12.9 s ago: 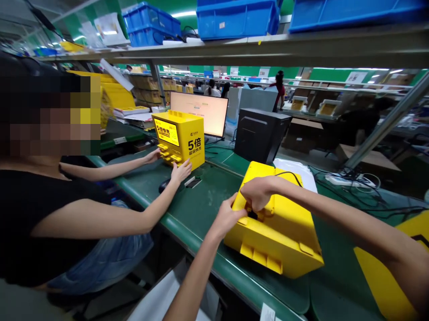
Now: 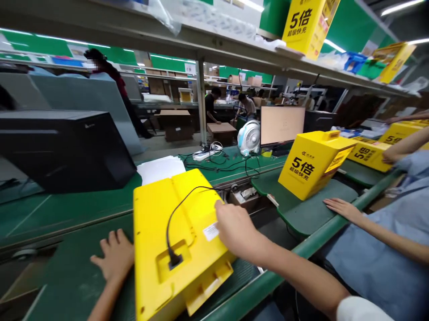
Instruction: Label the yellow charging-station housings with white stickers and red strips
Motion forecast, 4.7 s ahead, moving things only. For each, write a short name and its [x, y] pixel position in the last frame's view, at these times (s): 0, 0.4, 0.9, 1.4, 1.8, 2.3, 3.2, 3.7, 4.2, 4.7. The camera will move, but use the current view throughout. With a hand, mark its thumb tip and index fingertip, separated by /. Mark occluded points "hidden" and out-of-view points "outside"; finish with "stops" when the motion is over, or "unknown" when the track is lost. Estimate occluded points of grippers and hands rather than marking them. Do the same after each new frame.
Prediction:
yellow charging-station housing: [182, 241] [242, 210] [254, 202] [254, 202] [254, 202] [242, 205] stops
small white sticker: [211, 232] [266, 207] [271, 204] [266, 201] [275, 198] [271, 205] stops
green conveyor pallet: [117, 281] [192, 257] stops
left hand: [143, 229]/[131, 224] [193, 199]/[187, 193] [275, 231]/[271, 211] [263, 200]/[263, 205] [237, 195]/[225, 177] [236, 222]/[217, 200] stops
right hand: [224, 223]/[218, 218] [275, 199]/[270, 202] [275, 197]/[276, 201] [278, 191]/[272, 180] [273, 199]/[276, 199] [270, 210]/[273, 206] stops

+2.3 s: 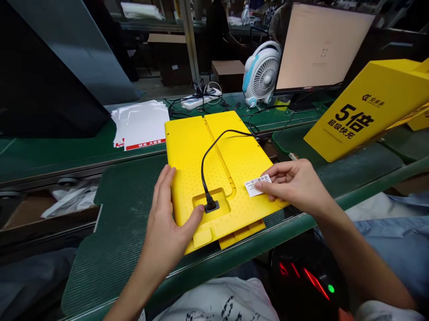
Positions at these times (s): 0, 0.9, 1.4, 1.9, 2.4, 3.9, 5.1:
left hand: [200, 202]/[177, 169] [201, 202]/[179, 171] [201, 202]/[177, 171] [199, 200]/[178, 171] [199, 199]/[176, 171] [199, 198]/[165, 163] [204, 204]/[168, 168]
right hand: [253, 195]/[261, 185] [254, 191]/[261, 185] [254, 193]/[261, 185] [254, 189]/[259, 187] [253, 189]/[259, 187] [269, 184]/[266, 180] [273, 182]/[265, 182]

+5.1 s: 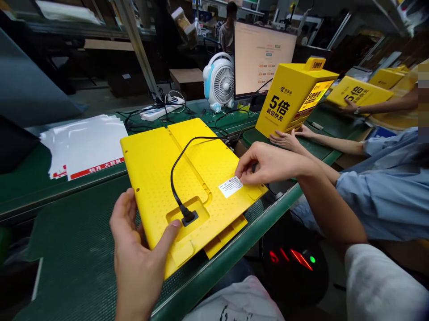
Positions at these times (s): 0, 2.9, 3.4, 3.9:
yellow charging-station housing: [190, 189] hidden [172, 174] [174, 183]
red label strip: hidden [97, 174] [71, 156] outside
white backing sheet: hidden [62, 155] [43, 129] outside
left hand: [179, 220]/[130, 192] [73, 166]/[62, 170] unknown

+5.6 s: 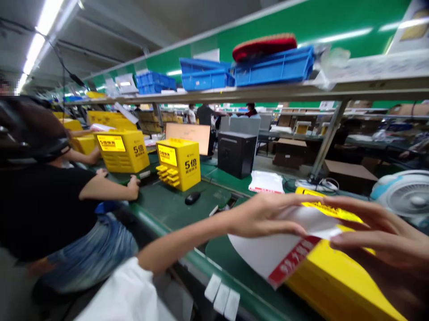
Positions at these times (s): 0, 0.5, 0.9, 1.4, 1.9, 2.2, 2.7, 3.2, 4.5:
red label strip: [294, 260] [324, 237] [339, 225] [341, 218] [346, 212] [333, 212] [332, 213] [330, 218] [331, 219]
white backing sheet: [275, 245] outside hidden hidden hidden hidden hidden hidden hidden
left hand: [303, 229]/[321, 205] [148, 267]/[139, 269] [179, 247]/[167, 228] [310, 201]/[302, 203] [310, 200]/[306, 201] [309, 198]/[306, 201] [300, 200]/[299, 204] [299, 202]/[298, 206] [299, 205]/[298, 206]

